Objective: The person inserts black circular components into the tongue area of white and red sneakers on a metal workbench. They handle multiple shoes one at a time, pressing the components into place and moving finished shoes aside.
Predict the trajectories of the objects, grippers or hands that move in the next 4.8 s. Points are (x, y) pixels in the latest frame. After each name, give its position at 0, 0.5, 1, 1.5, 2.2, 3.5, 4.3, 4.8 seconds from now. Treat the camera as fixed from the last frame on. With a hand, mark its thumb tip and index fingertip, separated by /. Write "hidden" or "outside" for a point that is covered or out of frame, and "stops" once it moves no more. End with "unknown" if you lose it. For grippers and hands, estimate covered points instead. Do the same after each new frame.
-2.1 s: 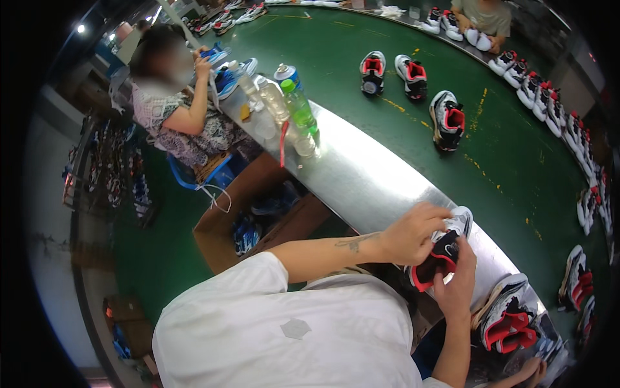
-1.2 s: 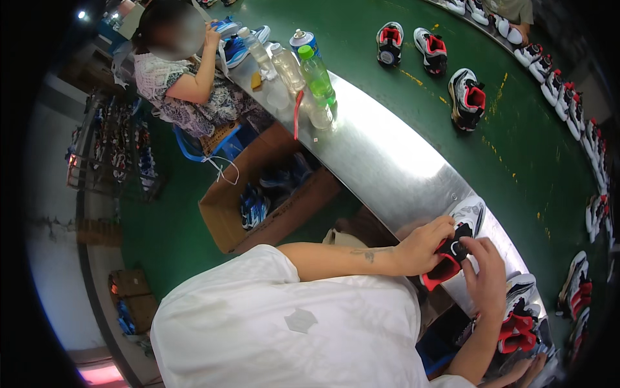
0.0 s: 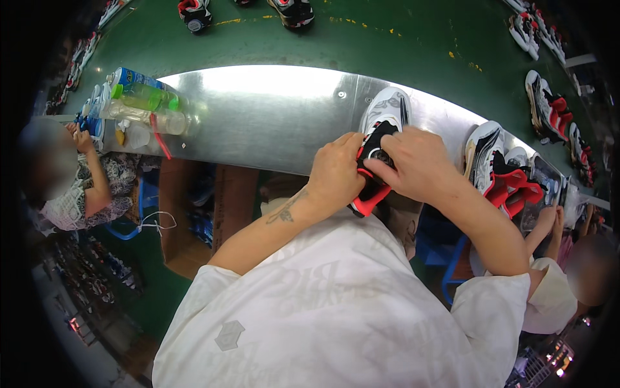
white, black and red sneaker: (380, 147) (378, 148) (380, 148) (380, 150) (368, 130) (325, 8) stops
white, black and red sneaker: (487, 165) (487, 165) (487, 165) (487, 165) (487, 165) (451, 154) (416, 140) (414, 148)
left hand: (355, 165)/(362, 144) (356, 164)/(363, 143) (357, 163)/(363, 146) (361, 168)/(362, 151) (298, 121)/(304, 109) (378, 144)/(379, 124) (399, 153)/(429, 143) (387, 152)/(395, 102)
right hand: (378, 166)/(393, 155) (375, 167)/(391, 157) (364, 157)/(392, 168) (380, 186)/(397, 138) (345, 190)/(331, 159) (425, 138)/(424, 129) (393, 163)/(423, 125) (419, 178)/(422, 141)

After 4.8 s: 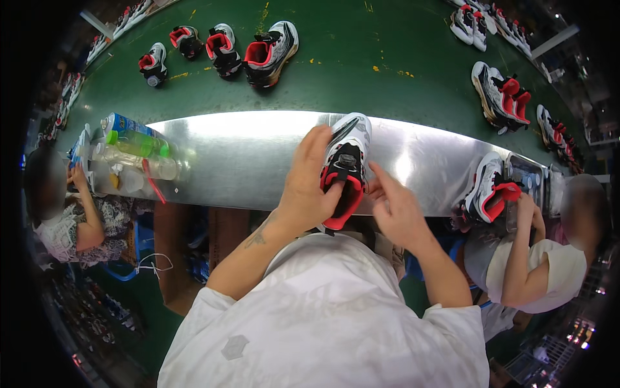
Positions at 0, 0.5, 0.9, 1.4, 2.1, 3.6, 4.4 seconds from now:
white, black and red sneaker: (345, 170) (350, 166) (353, 165) (370, 171) (393, 179) (398, 180) (400, 181)
left hand: (336, 178)/(332, 131) (321, 169)/(329, 151) (321, 172)/(332, 151) (343, 186)/(344, 160) (363, 197)/(367, 170) (373, 193)/(376, 163) (367, 196)/(377, 173)
right hand: (372, 198)/(369, 162) (337, 174)/(352, 168) (344, 177)/(357, 168) (349, 188)/(363, 180) (380, 195)/(380, 182) (380, 195)/(396, 197) (392, 201)/(401, 192)

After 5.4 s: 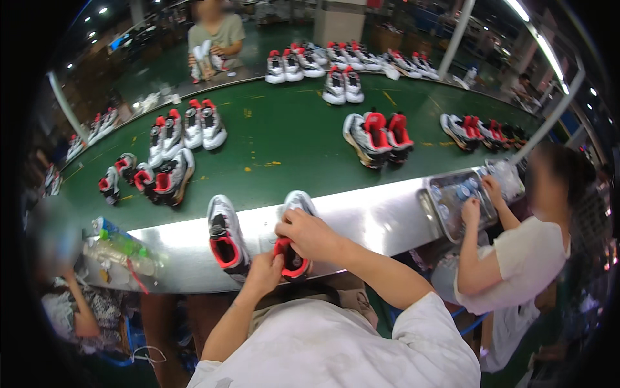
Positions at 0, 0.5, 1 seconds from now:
white, black and red sneaker: (295, 236) (307, 229) (304, 237)
left hand: (282, 255)/(284, 259) (310, 244)/(315, 221) (311, 249)/(318, 233)
right hand: (293, 242)/(283, 235) (313, 254)/(312, 217) (329, 250)/(319, 231)

